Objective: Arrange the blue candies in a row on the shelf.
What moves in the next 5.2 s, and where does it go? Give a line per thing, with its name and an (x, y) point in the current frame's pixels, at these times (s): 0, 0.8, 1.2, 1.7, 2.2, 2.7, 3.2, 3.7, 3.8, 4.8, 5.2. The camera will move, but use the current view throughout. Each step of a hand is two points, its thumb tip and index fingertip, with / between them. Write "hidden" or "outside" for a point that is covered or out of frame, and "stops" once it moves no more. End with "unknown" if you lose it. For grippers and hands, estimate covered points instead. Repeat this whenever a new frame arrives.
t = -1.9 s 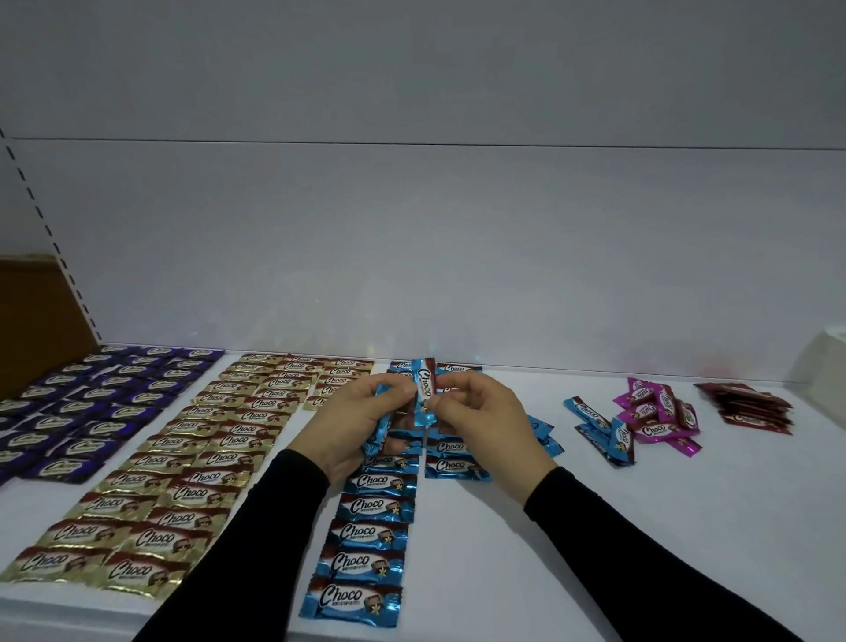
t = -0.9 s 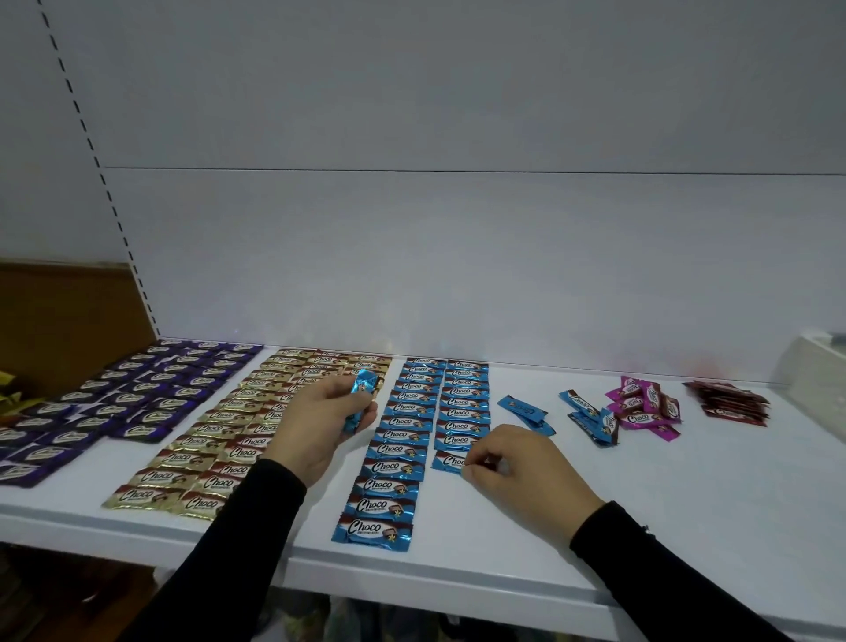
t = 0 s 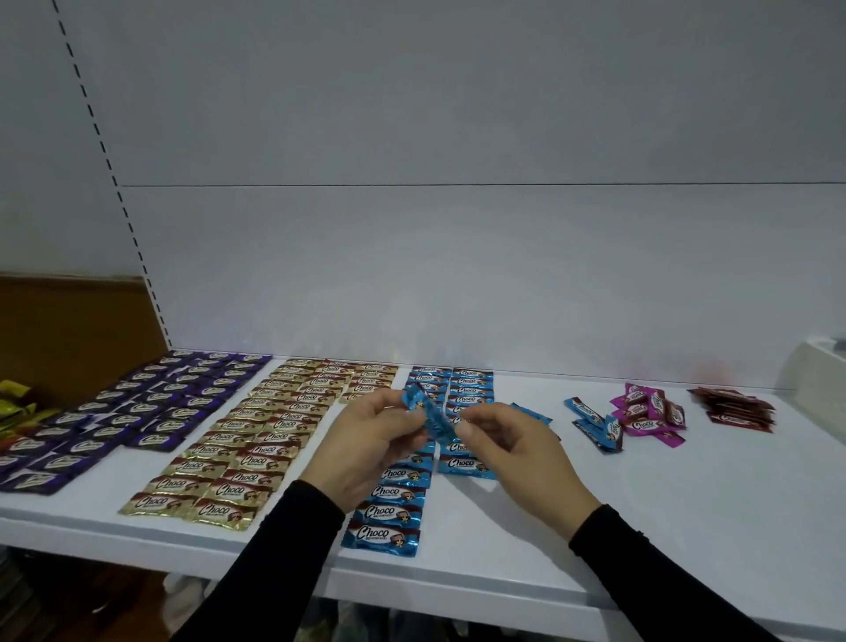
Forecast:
blue Choco candy: (430, 413) (453, 436) (471, 429) (469, 448) (464, 480) stops
bunch of blue candies: (595, 424) (595, 424) (595, 424) (595, 424) (595, 424) (595, 424) (595, 424) (578, 411) (576, 414) (620, 470) (600, 459)
left hand: (421, 418)/(423, 408) (434, 436)/(439, 420) (458, 448)/(448, 430) (447, 439)/(442, 435) (393, 471)/(361, 438) (397, 478)/(363, 437) (394, 457)/(369, 422) (529, 430)/(528, 418) (533, 440)/(534, 429) (615, 475)/(613, 442) (602, 469)/(590, 453)
right hand: (458, 426)/(455, 418) (467, 456)/(465, 440) (475, 431)/(480, 404) (462, 462)/(467, 444) (468, 486)/(469, 475) (471, 481)/(466, 485) (490, 459)/(488, 448) (579, 425)/(592, 443) (584, 430)/(589, 452) (640, 495)/(650, 487) (646, 502)/(654, 487)

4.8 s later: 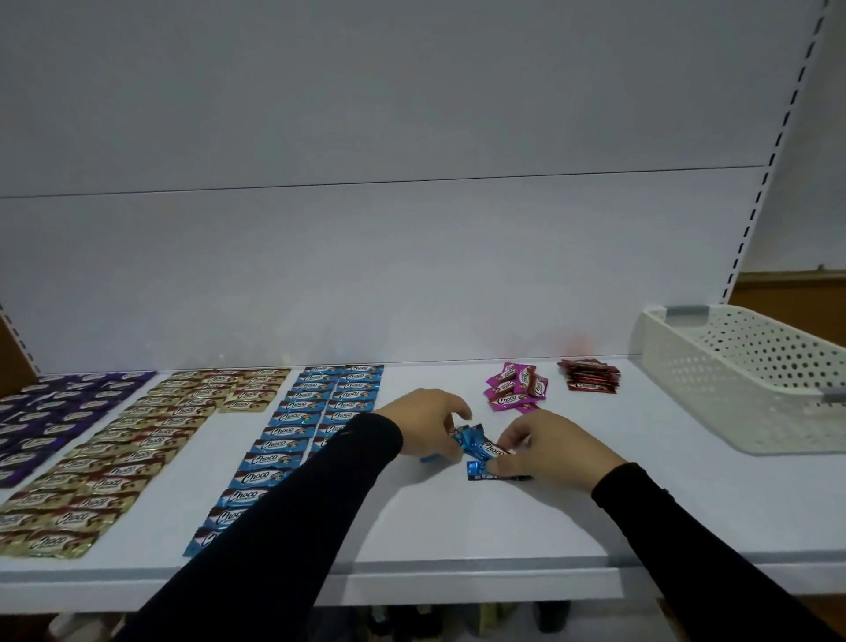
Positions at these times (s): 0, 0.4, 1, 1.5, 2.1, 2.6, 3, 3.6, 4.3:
blue Choco candy: (489, 471) (489, 471) (489, 471) (477, 467) (340, 509) (316, 504) (312, 496) stops
blue Choco candy: hidden hidden hidden (369, 413) (237, 398) (243, 401) (247, 406) (278, 428) (310, 500)
bunch of blue candies: (476, 443) (456, 435) (403, 428) (332, 412) (190, 413) (195, 413) (200, 414) (232, 427) (200, 435)
left hand: (466, 449)/(471, 419) (453, 445)/(443, 432) (420, 411)/(417, 412) (347, 396)/(347, 395) (209, 393)/(212, 390) (214, 395)/(215, 392) (219, 397)/(219, 394) (258, 407)/(261, 402) (218, 417)/(225, 418)
right hand: (483, 464)/(498, 455) (488, 469)/(495, 455) (428, 436)/(432, 429) (482, 456)/(480, 467) (353, 497)/(341, 494) (330, 501)/(332, 500) (323, 491)/(327, 490) (314, 440)/(320, 431) (311, 514)/(308, 480)

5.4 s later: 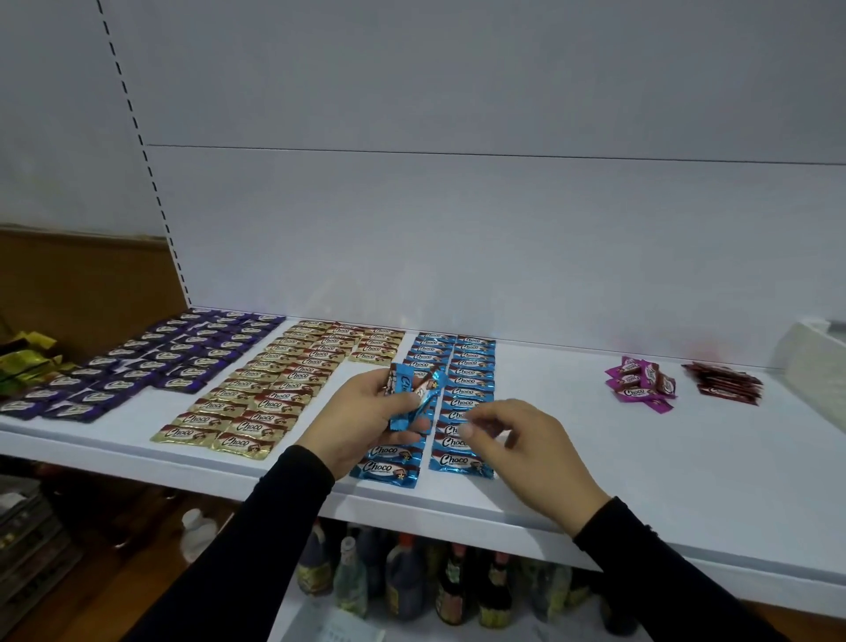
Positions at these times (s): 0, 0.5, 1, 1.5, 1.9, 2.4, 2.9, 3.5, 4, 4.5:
blue Choco candy: (424, 393) (452, 419) (459, 459) (455, 478) stops
blue Choco candy: hidden hidden hidden hidden (449, 394) (476, 360) (506, 361) (512, 348) (521, 353) (509, 347)
blue Choco candy: hidden hidden hidden hidden (424, 379) (441, 377) (462, 328) (470, 331) (444, 331) (431, 328)
bunch of blue candies: (402, 389) (410, 394) (380, 384) (391, 389) hidden hidden hidden hidden hidden hidden
left hand: (421, 394)/(423, 381) (427, 400)/(434, 389) (395, 374)/(400, 368) (407, 389)/(409, 374) (449, 394)/(449, 380) (464, 351)/(470, 359) (488, 343)/(481, 332) (489, 342)/(488, 338) (459, 328)/(460, 334) (444, 327)/(447, 330)
right hand: (461, 426)/(464, 416) (449, 426)/(448, 409) (463, 472)/(467, 459) (458, 482)/(464, 469) (484, 390)/(482, 387) (493, 360)/(494, 354) (504, 346)/(505, 341) (502, 353)/(505, 341) (520, 350)/(523, 360) (521, 346)/(525, 363)

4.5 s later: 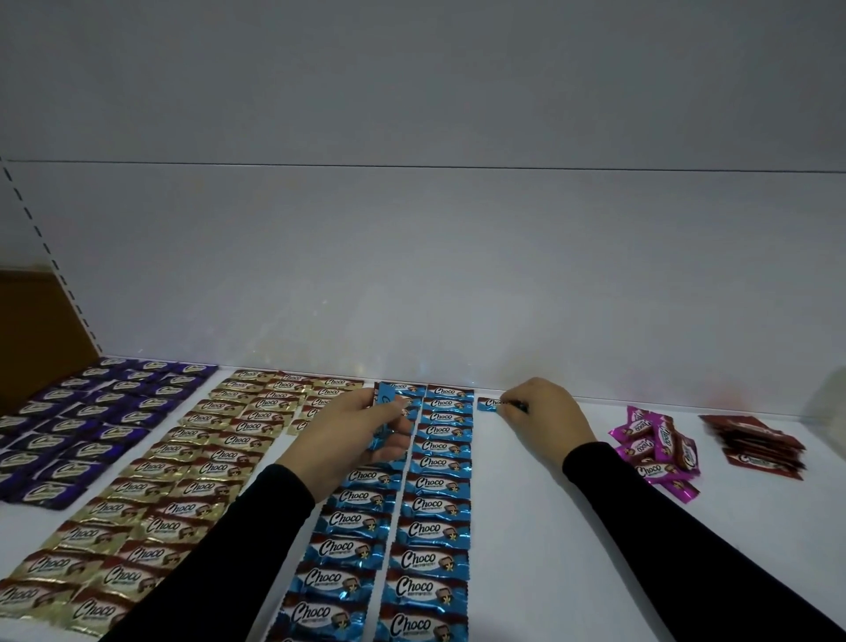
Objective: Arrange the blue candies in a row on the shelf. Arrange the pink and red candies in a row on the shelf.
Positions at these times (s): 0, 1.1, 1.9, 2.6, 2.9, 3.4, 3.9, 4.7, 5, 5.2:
blue Choco candy: (385, 401) (447, 412) (478, 422) (501, 422) (499, 418) (488, 411) (493, 409) stops
left hand: (401, 400)/(405, 401) (457, 432)/(451, 425) (455, 415)/(463, 417) (458, 441)/(430, 396) (457, 442)/(429, 405) (446, 446)/(429, 406) (445, 442)/(427, 402) (702, 488)/(658, 460) (722, 470)/(672, 423) (723, 484)/(681, 444)
right hand: (504, 402)/(509, 423) (457, 408)/(452, 394) (489, 440)/(477, 414) (506, 421)/(500, 414) (508, 415)/(503, 416) (503, 402)/(496, 407) (500, 398)/(496, 390) (708, 476)/(689, 466) (722, 470)/(698, 461) (716, 464)/(696, 458)

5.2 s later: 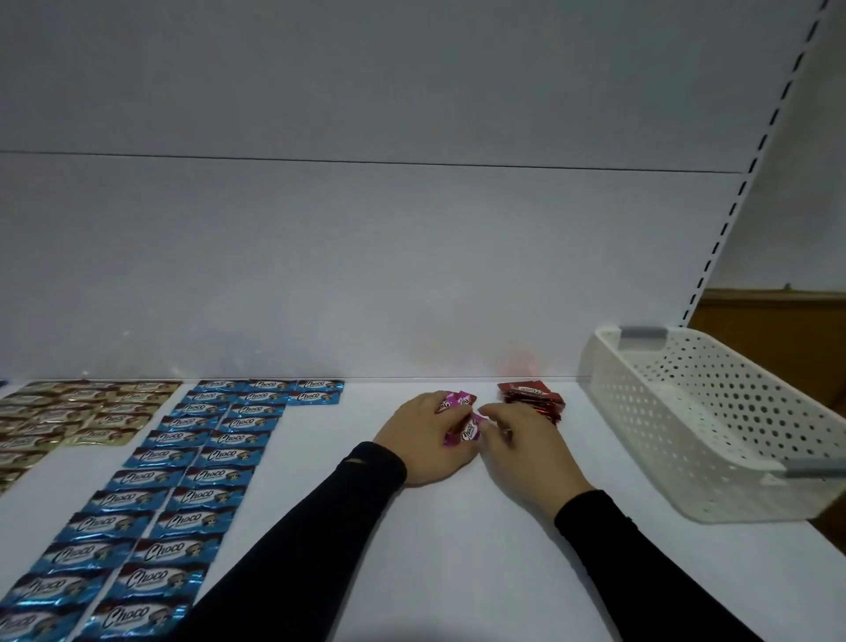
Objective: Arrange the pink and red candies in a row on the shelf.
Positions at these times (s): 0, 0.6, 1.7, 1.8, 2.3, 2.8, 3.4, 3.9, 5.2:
bunch of pink candies: (463, 416) (434, 463) (423, 465) (420, 464) (374, 445) (356, 434) (343, 428) (357, 430) (306, 396)
pink Choco candy: hidden hidden hidden hidden (368, 512) (368, 512) (368, 512) (368, 512) (393, 386)
pink Choco candy: hidden hidden hidden hidden hidden (440, 472) (433, 469) (384, 449) (333, 393)
left hand: (479, 439)/(470, 410) (451, 504)/(432, 438) (444, 494)/(417, 476) (441, 494)/(413, 474) (400, 464)/(374, 451) (385, 412)/(380, 435) (364, 427)/(360, 428) (382, 436)/(372, 419) (322, 384)/(300, 380)
right hand: (482, 423)/(469, 420) (460, 448)/(455, 459) (455, 447)/(447, 423) (444, 451)/(433, 424) (448, 464)/(439, 459) (438, 434)/(428, 422) (427, 466)/(420, 444) (395, 434)/(395, 445) (407, 385)/(407, 392)

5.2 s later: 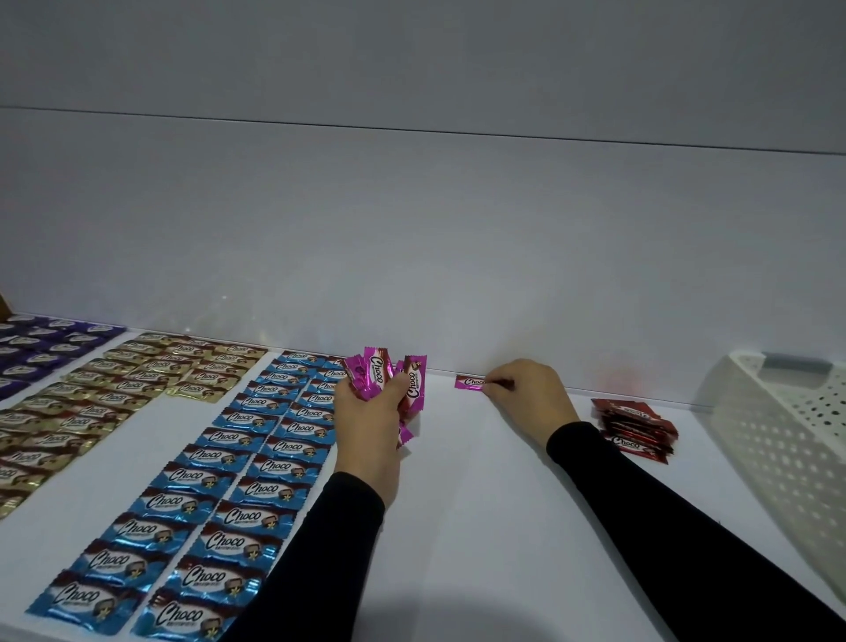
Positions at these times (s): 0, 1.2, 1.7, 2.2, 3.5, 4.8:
bunch of pink candies: (383, 380) (388, 379) (389, 379) (393, 381) (409, 408) (435, 409)
pink Choco candy: (414, 381) (480, 396) (474, 392) (471, 393) (469, 394) hidden
left hand: (403, 370)/(380, 363) (409, 374)/(390, 367) (411, 374)/(390, 367) (419, 377)/(396, 369) (412, 382)/(430, 397) (459, 396)/(459, 392)
right hand: (488, 384)/(487, 391) (500, 393)/(502, 388) (493, 390)/(493, 387) (484, 391)/(486, 392) (489, 417)/(480, 406) (465, 388)/(468, 387)

